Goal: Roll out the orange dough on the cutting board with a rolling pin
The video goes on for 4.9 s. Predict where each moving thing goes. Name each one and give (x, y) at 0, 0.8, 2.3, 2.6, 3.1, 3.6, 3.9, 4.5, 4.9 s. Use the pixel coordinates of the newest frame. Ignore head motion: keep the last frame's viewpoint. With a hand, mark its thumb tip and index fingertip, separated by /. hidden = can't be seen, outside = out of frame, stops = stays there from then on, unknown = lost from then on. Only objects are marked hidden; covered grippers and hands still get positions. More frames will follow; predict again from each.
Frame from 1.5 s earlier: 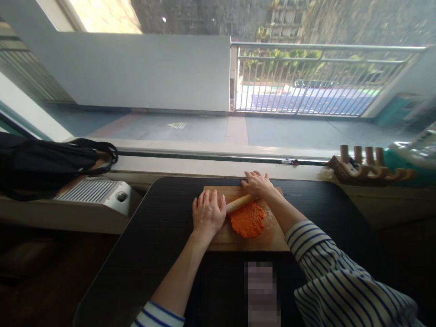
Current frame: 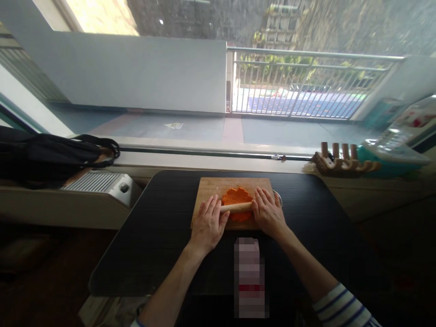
left hand: (227, 214)/(222, 201) (222, 218)/(224, 209) (220, 211)/(219, 206) (224, 216)/(222, 212) (222, 215)/(221, 210) (224, 218)/(219, 210) (231, 219)/(218, 203) (233, 218)/(218, 200) (225, 202)/(218, 192)
right hand: (254, 202)/(254, 191) (257, 213)/(255, 201) (245, 190)/(241, 189) (248, 193)/(244, 193) (250, 194)/(246, 194) (253, 201)/(251, 192) (254, 200)/(250, 195) (253, 198)/(250, 194) (251, 193)/(248, 186)

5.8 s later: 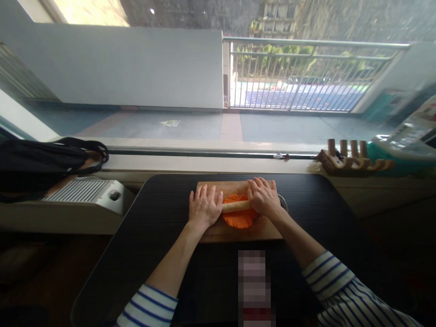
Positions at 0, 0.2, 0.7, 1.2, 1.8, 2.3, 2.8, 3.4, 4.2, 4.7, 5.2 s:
wooden rolling pin: (235, 206) (235, 206) (234, 202) (233, 197) (233, 196) (234, 206) (235, 216) (235, 213) (234, 206) (236, 213) (235, 205)
left hand: (220, 194)/(215, 187) (220, 192)/(214, 185) (219, 185)/(213, 179) (218, 177)/(212, 176) (218, 175)/(214, 176) (221, 194)/(217, 187) (222, 212)/(216, 199) (222, 207)/(214, 194) (221, 194)/(216, 186) (220, 204)/(214, 190) (220, 192)/(215, 179)
right hand: (250, 188)/(247, 181) (250, 186)/(247, 180) (250, 183)/(248, 177) (249, 177)/(248, 173) (248, 176)/(247, 175) (247, 191)/(247, 186) (250, 211)/(251, 197) (249, 205)/(251, 193) (247, 192)/(248, 183) (250, 204)/(252, 190) (248, 191)/(247, 182)

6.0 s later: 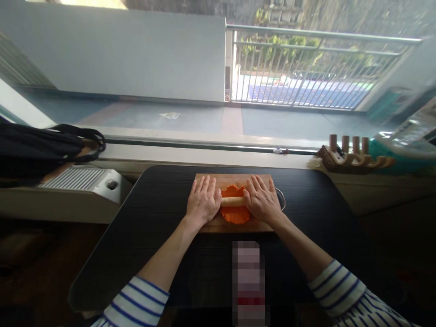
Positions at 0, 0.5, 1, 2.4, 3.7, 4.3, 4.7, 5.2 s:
wooden rolling pin: (232, 202) (233, 208) (233, 214) (236, 174) (241, 200) (241, 194) (240, 203) (241, 192)
left hand: (219, 191)/(214, 179) (220, 201)/(213, 185) (222, 219)/(214, 201) (225, 208)/(217, 199) (230, 194)/(225, 184) (230, 182)/(225, 171) (231, 195)/(225, 183) (230, 180)/(225, 170)
right hand: (245, 191)/(247, 179) (246, 203)/(251, 187) (249, 219)/(249, 200) (245, 193)/(247, 192) (252, 199)/(252, 187) (250, 181)/(250, 173) (252, 195)/(252, 184) (254, 180)/(251, 170)

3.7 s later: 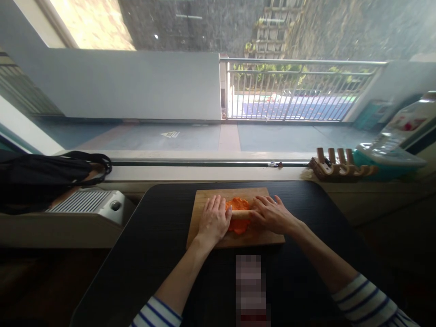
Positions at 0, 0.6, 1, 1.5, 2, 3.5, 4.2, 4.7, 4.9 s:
wooden rolling pin: (240, 214) (240, 208) (239, 217) (240, 206) (239, 207) (236, 209) (237, 208) (234, 204) (238, 207)
left hand: (230, 209)/(224, 199) (229, 197)/(224, 186) (230, 210)/(224, 198) (229, 195)/(223, 186) (227, 198)/(224, 190) (229, 213)/(222, 200) (226, 200)/(220, 190) (224, 198)/(218, 189) (227, 202)/(220, 191)
right hand: (250, 213)/(250, 201) (248, 195)/(247, 187) (250, 209)/(250, 198) (251, 194)/(248, 185) (250, 194)/(248, 184) (251, 196)/(249, 190) (247, 191)/(246, 181) (240, 185)/(241, 176) (246, 192)/(247, 182)

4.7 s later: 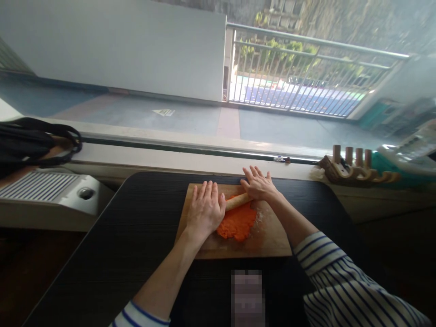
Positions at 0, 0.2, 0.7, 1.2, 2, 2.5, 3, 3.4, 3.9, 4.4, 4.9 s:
wooden rolling pin: (234, 203) (238, 207) (236, 201) (241, 212) (237, 203) (234, 200) (231, 197) (235, 200) (240, 206) (247, 216) (240, 223)
left hand: (223, 196)/(216, 183) (226, 201)/(219, 186) (226, 197)/(218, 182) (234, 210)/(227, 193) (230, 203)/(222, 188) (226, 200)/(219, 188) (223, 197)/(215, 188) (227, 202)/(220, 189) (237, 214)/(231, 195) (239, 236)/(239, 214) (222, 234)/(224, 220)
right hand: (242, 181)/(244, 169) (250, 189)/(251, 178) (242, 180)/(243, 168) (256, 197)/(256, 185) (243, 179)/(245, 170) (237, 176)/(240, 166) (232, 168)/(234, 163) (241, 175)/(240, 172) (253, 188)/(250, 180) (261, 206)/(262, 195) (265, 223)/(260, 212)

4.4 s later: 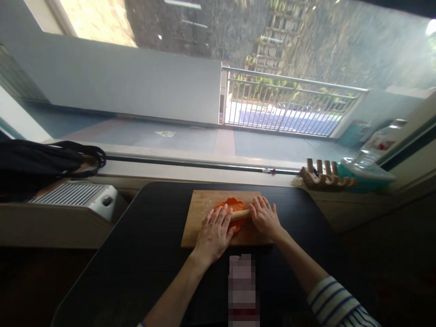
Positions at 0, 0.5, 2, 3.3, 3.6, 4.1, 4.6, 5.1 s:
wooden rolling pin: (240, 214) (235, 220) (228, 204) (233, 213) (231, 209) (237, 215) (230, 208) (238, 216)
left hand: (234, 227)/(233, 211) (220, 227)/(222, 216) (215, 207)/(216, 203) (225, 210)/(216, 199) (222, 206)/(216, 198) (226, 215)/(220, 203) (220, 205)/(215, 197) (227, 217)/(223, 204)
right hand: (251, 206)/(252, 198) (255, 219)/(251, 211) (245, 207)/(244, 207) (245, 207)/(242, 200) (238, 196)/(236, 192) (248, 207)/(248, 196) (235, 191)/(236, 186) (250, 206)/(251, 196)

